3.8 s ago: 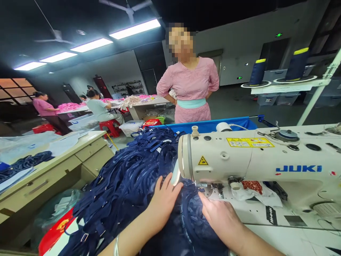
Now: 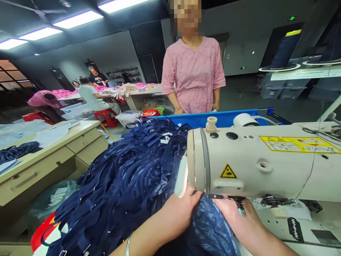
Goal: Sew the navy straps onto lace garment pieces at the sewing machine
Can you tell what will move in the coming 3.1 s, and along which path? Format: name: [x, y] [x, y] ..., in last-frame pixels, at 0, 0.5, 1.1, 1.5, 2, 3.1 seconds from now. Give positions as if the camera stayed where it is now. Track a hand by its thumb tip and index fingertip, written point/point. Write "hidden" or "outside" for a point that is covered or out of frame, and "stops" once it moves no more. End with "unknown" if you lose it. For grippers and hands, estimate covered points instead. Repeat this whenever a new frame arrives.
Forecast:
right hand: [221, 198]/[209, 191] [221, 198]/[209, 191] [224, 205]/[210, 192] [221, 207]/[209, 196] [224, 208]/[211, 194] [222, 200]/[209, 193]

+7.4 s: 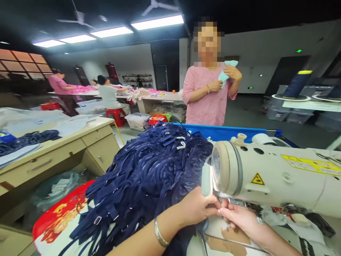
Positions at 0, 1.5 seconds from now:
left hand: [221, 214]/[221, 211] [210, 201]/[211, 202]
right hand: [217, 207]/[221, 215] [224, 207]/[223, 210]

